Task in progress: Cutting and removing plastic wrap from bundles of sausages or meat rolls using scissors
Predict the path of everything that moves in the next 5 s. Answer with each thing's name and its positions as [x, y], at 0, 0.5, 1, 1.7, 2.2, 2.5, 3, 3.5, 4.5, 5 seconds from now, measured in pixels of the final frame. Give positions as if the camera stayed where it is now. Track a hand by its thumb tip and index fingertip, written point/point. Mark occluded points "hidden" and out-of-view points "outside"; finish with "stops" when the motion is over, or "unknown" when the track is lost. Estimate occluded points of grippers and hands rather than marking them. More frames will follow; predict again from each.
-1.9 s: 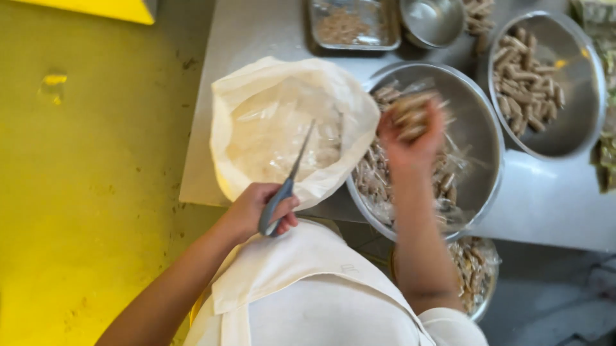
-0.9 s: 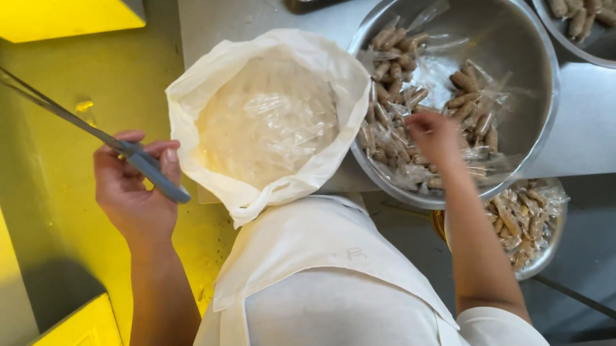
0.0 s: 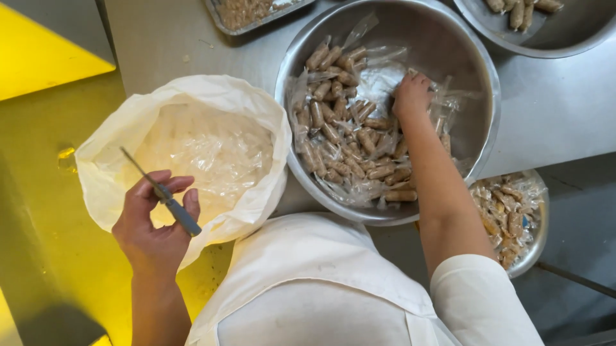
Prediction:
gray-handled scissors: [163, 193] [219, 184] [228, 187] [247, 192] [266, 201] [223, 215] [182, 231] [181, 244] stops
bundle of wrapped sausages: hidden [366, 129] [404, 88] [384, 103] [332, 106] [274, 140] [221, 161] [216, 156] [231, 171] [231, 167]
left hand: [191, 189]/[166, 177] [231, 183]/[210, 165] [239, 190]/[222, 170] [251, 197]/[236, 176] [270, 235]/[259, 217] [225, 243]/[214, 243] [190, 263]/[184, 260] [183, 275]/[183, 271] [189, 274]/[191, 272] [188, 280]/[191, 273]
right hand: [400, 99]/[409, 82] [369, 144]/[372, 127] [402, 112]/[397, 82] [379, 110]/[398, 98] [314, 144]/[320, 105] [275, 167]/[263, 132] [229, 183]/[214, 155] [226, 179]/[213, 150] [243, 180]/[223, 162] [242, 180]/[227, 161]

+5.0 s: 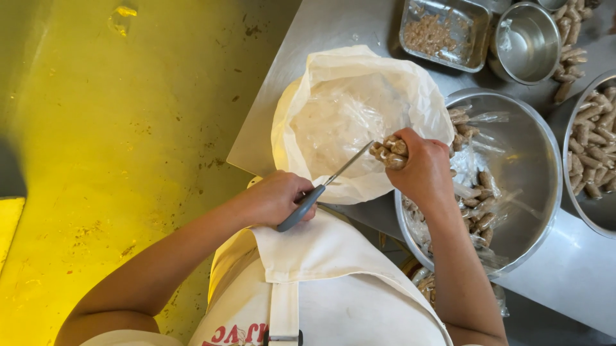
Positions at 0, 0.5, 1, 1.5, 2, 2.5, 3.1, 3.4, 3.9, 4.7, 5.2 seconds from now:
gray-handled scissors: [323, 185] [349, 190] [382, 198] [371, 195] [367, 198] [361, 194] [342, 179] [333, 163] [365, 166] [401, 176] [405, 176]
bundle of wrapped sausages: [390, 152] [474, 117] [473, 122] [457, 129] [452, 137] [435, 141] [438, 155] hidden hidden hidden hidden
bundle of wrapped sausages: hidden hidden hidden hidden hidden hidden hidden hidden [471, 138] [513, 166] [531, 156]
left hand: [313, 215]/[310, 210] [347, 215]/[352, 212] [382, 224]/[380, 233] [370, 223]/[368, 227] [367, 222]/[367, 228] [361, 221]/[360, 222] [348, 198]/[346, 201] [339, 184]/[338, 191] [372, 185]/[367, 186] [409, 194]/[403, 195] [414, 194]/[408, 195]
right hand: [389, 167]/[393, 145] [459, 122]/[462, 98] [472, 118]/[470, 100] [453, 125]/[450, 111] [449, 128]/[445, 118] [455, 132]/[444, 123] [447, 146]/[443, 145] outside [465, 145]/[469, 142] [502, 172]/[505, 163] [518, 154]/[524, 153]

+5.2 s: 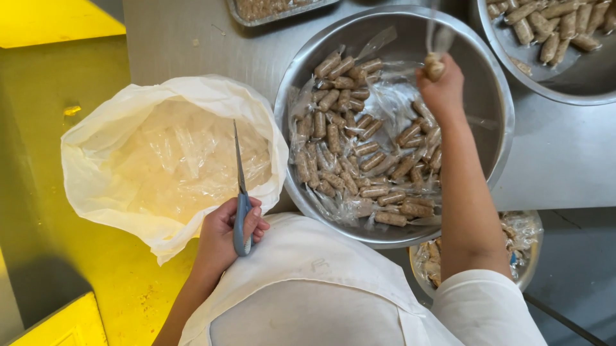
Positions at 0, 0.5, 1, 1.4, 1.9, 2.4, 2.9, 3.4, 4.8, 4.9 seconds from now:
gray-handled scissors: [243, 194] [240, 192] [247, 194] [242, 196] [237, 201] [209, 216] [204, 226] [183, 237] [178, 240] [173, 245]
bundle of wrapped sausages: [434, 67] [373, 80] [368, 138] [380, 152] [372, 86] [401, 92] [258, 155] [225, 181] [229, 180] [231, 178]
left hand: [259, 210]/[262, 209] [257, 209]/[257, 206] [262, 211]/[261, 207] [258, 215]/[257, 209] [255, 220]/[253, 213] [223, 244]/[223, 229] [198, 258]/[191, 244] [182, 266]/[183, 261] [179, 273]/[179, 265] [174, 278]/[174, 273]
right hand: [419, 73]/[426, 68] [374, 101]/[382, 79] [371, 151]/[368, 127] [378, 164]/[382, 148] [364, 98]/[374, 78] [400, 91]/[395, 69] [254, 191]/[251, 155] [227, 210]/[230, 180] [229, 209]/[237, 178] [230, 207]/[240, 177]

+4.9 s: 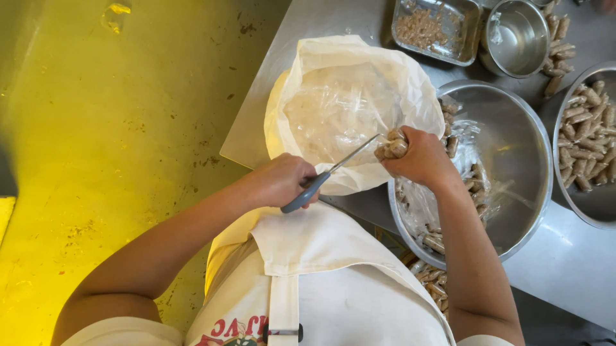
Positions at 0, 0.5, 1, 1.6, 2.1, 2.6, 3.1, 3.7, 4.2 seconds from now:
gray-handled scissors: [328, 173] [333, 172] [324, 150] [373, 180] [369, 179] [364, 170] [365, 175] [367, 165] [355, 172]
bundle of wrapped sausages: [392, 145] [388, 144] [412, 128] [444, 103] [437, 107] [434, 110] [444, 115] [427, 121] [431, 115]
left hand: [316, 201]/[310, 199] [320, 201]/[316, 199] [325, 179]/[322, 182] [373, 209]/[366, 213] [368, 207]/[363, 212] [366, 195]/[362, 202] [364, 202]/[364, 207] [368, 187]/[367, 197] [353, 193]/[353, 203]
right hand: [382, 167]/[393, 148] [377, 167]/[386, 147] [394, 143]/[401, 127] [448, 90]/[447, 90] [449, 93]/[435, 98] [445, 92]/[440, 95] [463, 101]/[458, 97] [439, 111]/[438, 106] [436, 111]/[443, 107]

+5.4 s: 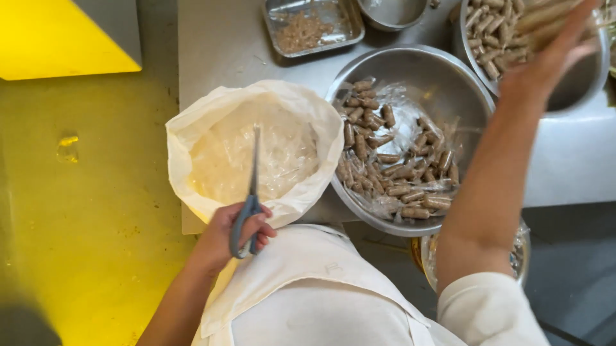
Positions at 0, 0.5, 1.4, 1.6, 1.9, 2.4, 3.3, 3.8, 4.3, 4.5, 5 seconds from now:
gray-handled scissors: [252, 200] [161, 130] [176, 99] [204, 117] [220, 101] [219, 132] [253, 162] [284, 157] [281, 163] [274, 158] [290, 182]
bundle of wrapped sausages: hidden hidden hidden hidden hidden hidden [384, 107] [366, 101] [381, 99] [400, 90] [380, 85]
left hand: [261, 214]/[265, 216] [192, 152]/[153, 128] [198, 118]/[172, 90] [220, 138]/[208, 111] [225, 127]/[216, 97] [231, 150]/[216, 122] [265, 172]/[248, 149] [287, 175]/[280, 148] [282, 182]/[273, 153] [281, 175]/[269, 148] [302, 208]/[293, 185]
right hand: [570, 17]/[580, 26] [341, 139]/[362, 99] [248, 162]/[237, 140] [261, 146]/[240, 125] [268, 147]/[261, 125] [405, 177]/[403, 173] [382, 116]/[392, 104] [363, 113]/[365, 93] [378, 110]/[383, 91] [386, 102]/[397, 88] [362, 108]/[370, 85]

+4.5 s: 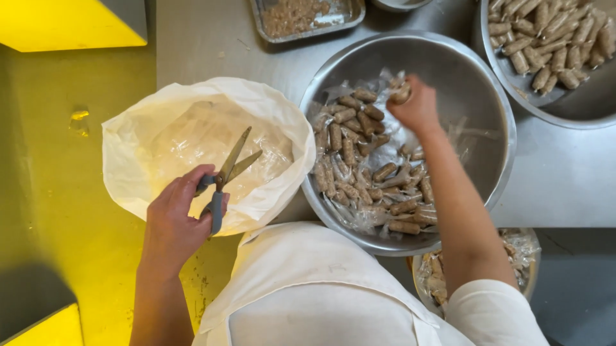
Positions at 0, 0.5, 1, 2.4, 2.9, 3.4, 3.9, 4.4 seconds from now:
gray-handled scissors: [219, 181] [236, 209] [214, 231] [199, 246] [196, 240] [183, 238] [184, 239] [177, 235]
bundle of wrapped sausages: [399, 91] [364, 93] [269, 168] [251, 189] [249, 189] [252, 185] [248, 167] [249, 178]
left hand: [228, 200]/[213, 170] [246, 241]/[242, 211] [209, 264]/[200, 255] [190, 277]/[195, 270] [192, 273]/[192, 265] [182, 272]/[186, 269] [181, 271]/[193, 266] [178, 261]/[185, 263]
right hand: [383, 104]/[397, 88] [341, 118]/[353, 92] [262, 201]/[254, 164] [248, 220]/[244, 183] [247, 221]/[246, 176] [251, 212]/[251, 178] [260, 180]/[255, 162] [264, 187]/[255, 173]

